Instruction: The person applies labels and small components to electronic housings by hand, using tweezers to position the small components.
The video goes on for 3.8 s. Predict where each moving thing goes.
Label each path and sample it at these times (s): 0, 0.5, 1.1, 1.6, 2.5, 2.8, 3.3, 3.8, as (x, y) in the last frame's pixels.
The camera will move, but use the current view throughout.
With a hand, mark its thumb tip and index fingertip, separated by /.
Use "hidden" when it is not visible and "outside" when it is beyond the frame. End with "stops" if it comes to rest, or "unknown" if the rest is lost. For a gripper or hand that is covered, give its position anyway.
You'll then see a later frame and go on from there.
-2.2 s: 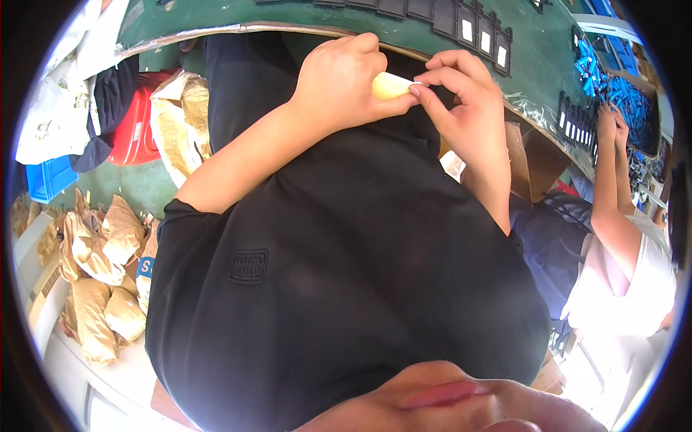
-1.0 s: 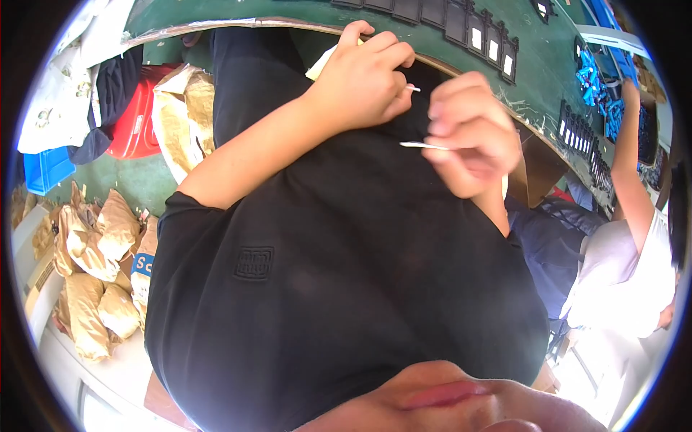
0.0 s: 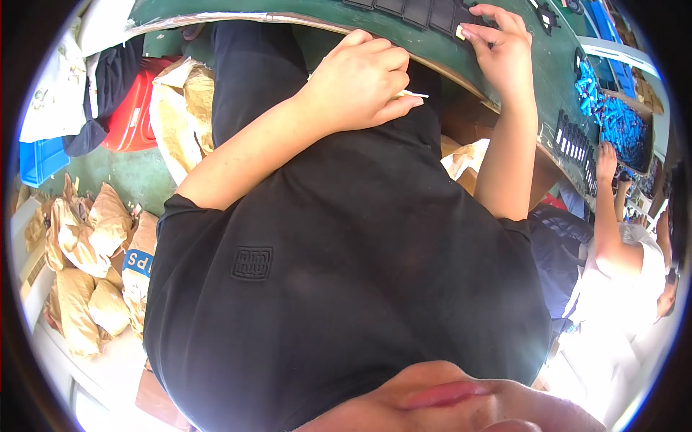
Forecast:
pale yellow label backing sheet: (373, 86) (364, 59) (373, 51) (358, 51) (389, 63) (396, 59) (466, 77) (433, 86)
left hand: (412, 101)/(391, 86) (450, 92)/(429, 75) (452, 87)/(437, 68) (449, 93)/(431, 69) (381, 83)/(397, 29) (381, 77)/(394, 34) (454, 83)/(476, 59) (449, 93)/(452, 74)
right hand: (480, 45)/(479, 39) (474, 30)/(473, 24) (485, 25)/(492, 20) (473, 24)/(473, 19) (448, 69)/(449, 61) (458, 63)/(458, 55) (484, 86)/(495, 68) (446, 77)/(455, 69)

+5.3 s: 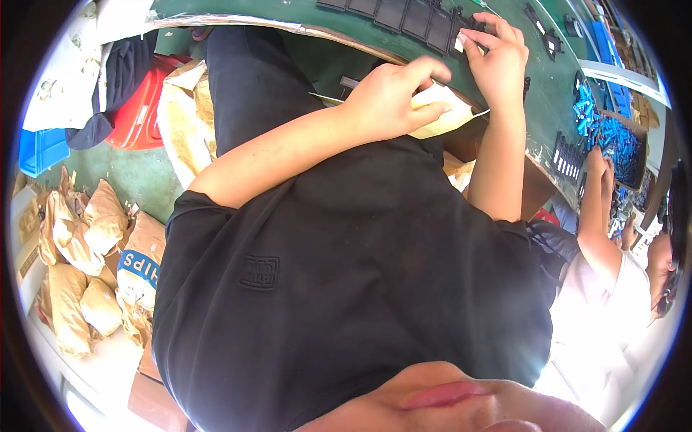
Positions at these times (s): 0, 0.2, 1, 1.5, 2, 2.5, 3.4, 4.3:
pale yellow label backing sheet: (441, 110) (435, 108) (430, 106) (429, 105) (429, 103) (427, 101) (402, 87) (410, 106)
small white label: hidden hidden (394, 117) (440, 34) stops
small white label: hidden hidden hidden hidden hidden hidden (402, 86) (412, 25)
left hand: (441, 107)/(436, 86) (441, 110)/(439, 77) (427, 101)/(415, 89) (429, 102)/(418, 84) (427, 101)/(415, 85) (430, 103)/(420, 80) (413, 94)/(402, 73) (406, 105)/(411, 77)
right hand: (456, 35)/(458, 21) (471, 36)/(473, 29) (412, 114)/(421, 110) (453, 29)/(455, 29) (437, 28)/(439, 17) (439, 27)/(440, 20) (409, 94)/(417, 91) (417, 18)/(423, 14)

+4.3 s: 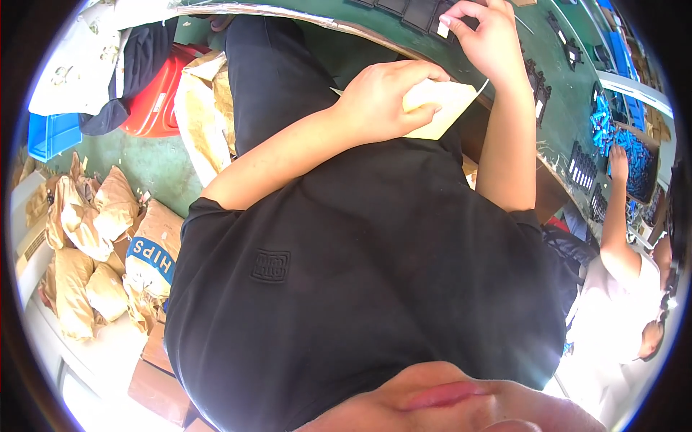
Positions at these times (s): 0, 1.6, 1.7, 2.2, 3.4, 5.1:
pale yellow label backing sheet: (438, 108) (364, 43) (362, 41) (387, 60) (428, 88) (412, 103)
small white label: hidden hidden hidden hidden (406, 102) (420, 11)
left hand: (434, 107)/(441, 80) (348, 33)/(352, 9) (339, 25)/(344, 0) (370, 54)/(381, 26) (412, 102)/(405, 90) (405, 100)/(383, 89)
right hand: (448, 22)/(455, 19) (542, 93)/(559, 100) (536, 90)/(548, 93) (546, 87)/(557, 85) (418, 101)/(428, 97) (449, 14)/(446, 1)

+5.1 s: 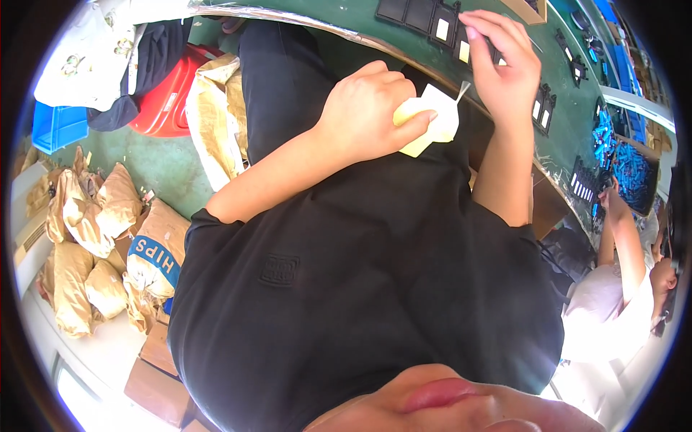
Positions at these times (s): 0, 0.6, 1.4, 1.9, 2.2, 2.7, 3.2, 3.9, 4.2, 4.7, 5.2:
pale yellow label backing sheet: (429, 119) (416, 110) (418, 117) (420, 119) (419, 112) (422, 109) (414, 103) (415, 110) (418, 111) (414, 113) (365, 84)
small white label: hidden (405, 121) (420, 20) stops
small white label: hidden hidden hidden hidden hidden hidden (410, 140) (391, 8) (390, 6) stops
left hand: (423, 116)/(403, 104) (413, 114)/(394, 107) (416, 106)/(386, 104) (420, 109)/(388, 106) (423, 115)/(390, 101) (428, 103)/(424, 80) (421, 105)/(401, 101) (410, 100)/(390, 93) (412, 102)/(393, 94) (412, 105)/(394, 98) (363, 77)/(342, 40)
right hand: (471, 36)/(469, 24) (416, 126)/(428, 123) (429, 13)/(429, 7) (427, 18)/(429, 12) (441, 23)/(440, 18) (441, 87)/(445, 83) (426, 131)/(435, 130) (404, 2)/outside (402, 6)/outside (402, 4)/(401, 1) (461, 113)/(424, 66)

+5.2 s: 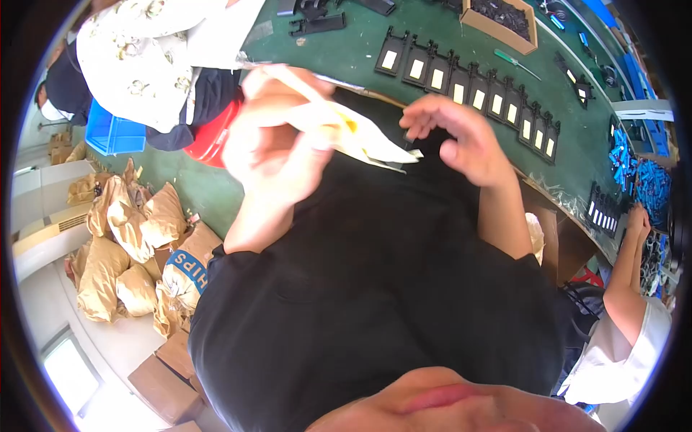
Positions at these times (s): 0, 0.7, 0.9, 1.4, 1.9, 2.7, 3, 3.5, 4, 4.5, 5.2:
pale yellow label backing sheet: (351, 132) outside outside outside outside outside outside outside hidden hidden hidden
handful of small black components: hidden hidden hidden hidden (491, 6) (519, 8) (527, 13) (477, 141) (480, 151) (470, 160) (471, 170)
small black component: hidden hidden hidden hidden hidden hidden hidden hidden hidden (507, 146) (555, 131)
left hand: (330, 128)/(318, 106) outside outside (300, 28)/(308, 20) (353, 161)/(358, 159) (438, 140)/(447, 145) (463, 149)/(475, 157) (473, 108)/(502, 130) (480, 126)/(503, 138) (478, 137)/(498, 151) (478, 147)/(497, 165)
right hand: (437, 148)/(412, 113) (508, 176)/(469, 130) (496, 181)/(469, 137) (522, 137)/(517, 142) (491, 9)/outside (516, 1)/outside (523, 4)/(519, 2) (479, 151)/(482, 133) (498, 158)/(501, 146) (505, 148)/(504, 132) (558, 135)/(560, 128)

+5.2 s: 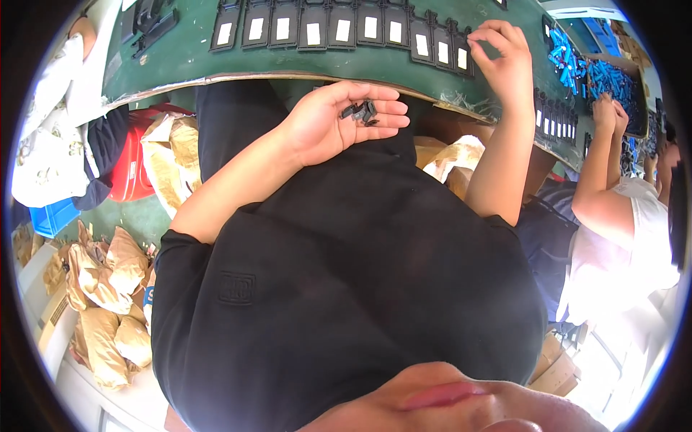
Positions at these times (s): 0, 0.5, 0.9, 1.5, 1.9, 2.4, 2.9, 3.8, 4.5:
handful of small black components: (362, 112) (357, 107) (356, 110) (369, 105) (364, 98) (357, 99) (360, 103) stops
small black component: hidden hidden hidden hidden (376, 87) (439, 41) (442, 29) (443, 32) (460, 38)
left hand: (362, 83)/(395, 96) (357, 78)/(391, 93) (356, 80)/(390, 95) (352, 62)/(399, 84) (354, 64)/(397, 74) (344, 60)/(389, 72) (354, 65)/(395, 86) (359, 67)/(397, 87) (363, 71)/(395, 91)
right hand: (474, 42)/(474, 34) (469, 43)/(467, 36) (467, 47)/(464, 37) (452, 64)/(451, 57) (385, 95)/(392, 87) (441, 44)/(445, 37) (460, 37)/(466, 32) (449, 34)/(448, 27) (469, 42)/(466, 33)

